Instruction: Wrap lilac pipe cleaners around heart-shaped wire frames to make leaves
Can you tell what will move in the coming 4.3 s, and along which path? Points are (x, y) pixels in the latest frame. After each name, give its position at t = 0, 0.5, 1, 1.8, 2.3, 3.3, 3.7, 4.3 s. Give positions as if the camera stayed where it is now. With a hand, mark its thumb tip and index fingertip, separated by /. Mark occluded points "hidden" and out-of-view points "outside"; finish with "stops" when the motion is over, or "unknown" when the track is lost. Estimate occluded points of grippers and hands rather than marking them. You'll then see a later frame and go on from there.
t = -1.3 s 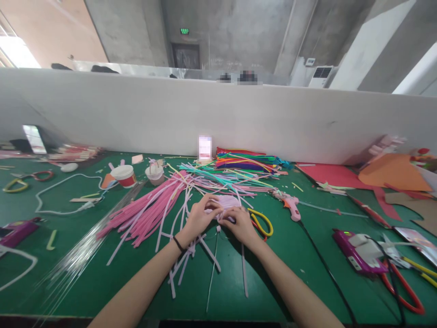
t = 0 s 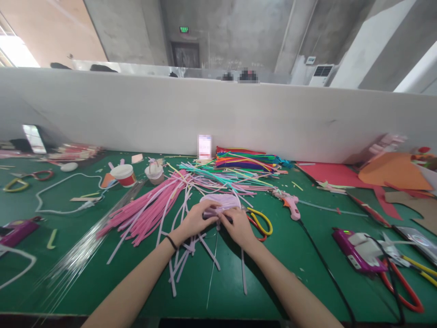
lilac heart-shaped pipe cleaner leaf on wire frame: (221, 201) (221, 201) (221, 202) (221, 185) (210, 125) (210, 133) (215, 138) (244, 130)
left hand: (218, 218)/(221, 209) (217, 212)/(219, 211) (207, 211)/(209, 212) (208, 199)/(204, 188) (228, 153)/(222, 136) (225, 156)/(220, 141) (227, 158)/(225, 152) (221, 147)/(217, 151)
right hand: (220, 215)/(220, 222) (220, 214)/(219, 215) (228, 209)/(229, 211) (237, 198)/(237, 199) (247, 144)/(250, 138) (240, 154)/(236, 158) (240, 159)/(236, 158) (252, 147)/(254, 149)

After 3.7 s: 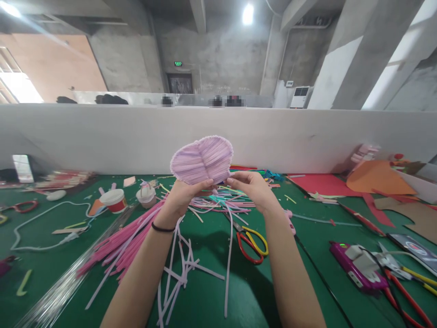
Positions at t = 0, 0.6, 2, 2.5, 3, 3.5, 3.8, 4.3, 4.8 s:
lilac heart-shaped pipe cleaner leaf on wire frame: (203, 161) (228, 153) (217, 151) (214, 152) (201, 157) stops
left hand: (215, 180)/(214, 173) (208, 170)/(206, 174) (212, 177)/(213, 175) (208, 175)/(208, 173) (211, 178)/(211, 171) (216, 178)/(214, 172) stops
right hand: (227, 180)/(224, 179) (237, 168)/(240, 169) (226, 173)/(227, 165) (221, 176)/(223, 168) (228, 171)/(228, 170) (230, 169)/(229, 166) (235, 164)/(229, 163) (232, 165)/(227, 171) (230, 169)/(227, 170)

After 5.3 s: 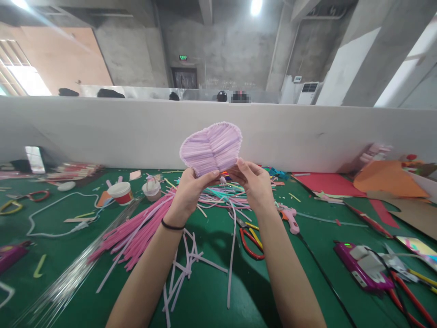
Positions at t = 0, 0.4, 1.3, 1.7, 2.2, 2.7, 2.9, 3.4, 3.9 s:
lilac heart-shaped pipe cleaner leaf on wire frame: (212, 149) (211, 151) (231, 146) stops
left hand: (220, 173)/(220, 165) (219, 173)/(221, 166) (206, 168)/(206, 170) (209, 167)/(207, 170) (209, 169)/(206, 171) (203, 162)/(213, 170) (206, 164)/(218, 173) (207, 163)/(217, 171) (210, 164)/(213, 169)
right hand: (242, 160)/(235, 164) (237, 164)/(232, 167) (236, 166)/(239, 163) (232, 167)/(238, 162) (227, 169)/(235, 165) stops

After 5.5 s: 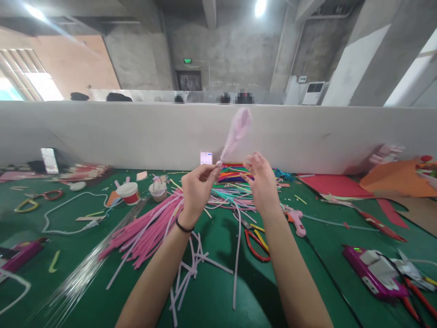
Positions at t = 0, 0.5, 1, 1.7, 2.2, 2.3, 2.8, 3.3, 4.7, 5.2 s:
lilac heart-shaped pipe cleaner leaf on wire frame: (237, 134) (253, 167) (250, 182) (249, 187) (247, 187) (248, 187) (249, 180) (240, 224) (229, 235) (228, 234)
left hand: (222, 170)/(221, 171) (210, 171)/(211, 158) (211, 198)/(217, 170) (224, 186)/(224, 189) (222, 185)/(222, 189) (223, 187)/(223, 192) (213, 176)/(216, 179) (188, 208)/(183, 214) (194, 228)/(194, 230) (202, 218)/(202, 221)
right hand: (256, 159)/(252, 151) (265, 160)/(259, 155) (257, 170)/(252, 167) (253, 175)/(247, 169) (251, 175)/(244, 170) (250, 175)/(243, 171) (256, 178)/(252, 172) (244, 207)/(249, 208) (228, 235)/(226, 223) (222, 234)/(221, 219)

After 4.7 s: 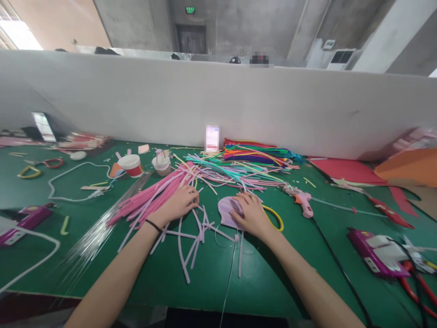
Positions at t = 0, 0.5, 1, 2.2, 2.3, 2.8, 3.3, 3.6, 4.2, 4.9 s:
short lilac pipe cleaner: hidden (213, 195) (237, 227) (239, 228) (239, 228) (239, 229) (250, 236) (242, 232) (242, 231) (238, 229)
left hand: (199, 204)/(199, 205) (209, 194)/(208, 197) (218, 201)/(217, 208) (224, 224)/(220, 225) (224, 224)/(220, 224) (224, 222)/(220, 223) (223, 226)/(221, 225) (223, 228)/(224, 225) (227, 224)/(228, 227) (223, 214)/(224, 217)
right hand: (233, 212)/(232, 200) (229, 211)/(228, 197) (259, 227)/(257, 229) (256, 231)/(256, 230) (256, 231)/(256, 231) (256, 231)/(257, 231) (284, 236)/(284, 241) (268, 232)/(268, 236) (261, 230)/(260, 232) (253, 240)/(257, 236)

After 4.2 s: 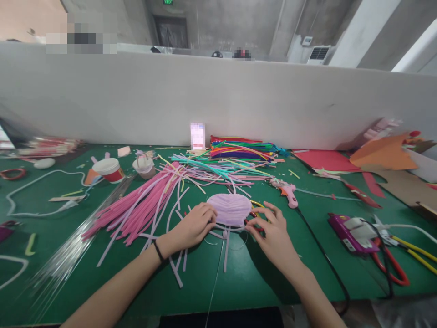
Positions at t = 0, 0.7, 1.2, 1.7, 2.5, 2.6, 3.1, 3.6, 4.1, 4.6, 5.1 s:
lilac heart-shaped pipe cleaner leaf on wire frame: (229, 209) (228, 209) (227, 209) (226, 205) (227, 205) (227, 205) (227, 205) (226, 205) (220, 201) stops
short lilac pipe cleaner: (230, 229) (226, 227) (223, 225) (220, 220) (220, 220) (220, 220) (220, 216) stops
left hand: (216, 224)/(217, 226) (211, 214)/(212, 217) (210, 213)/(210, 215) (218, 214)/(220, 214) (219, 217)/(218, 209) (220, 217)/(217, 209) (220, 226)/(224, 209) (217, 225)/(226, 215) (217, 221)/(225, 219) (218, 222)/(226, 222) (220, 219)/(222, 218)
right hand: (249, 226)/(248, 228) (242, 236)/(245, 232) (239, 226)/(237, 229) (223, 217)/(221, 217) stops

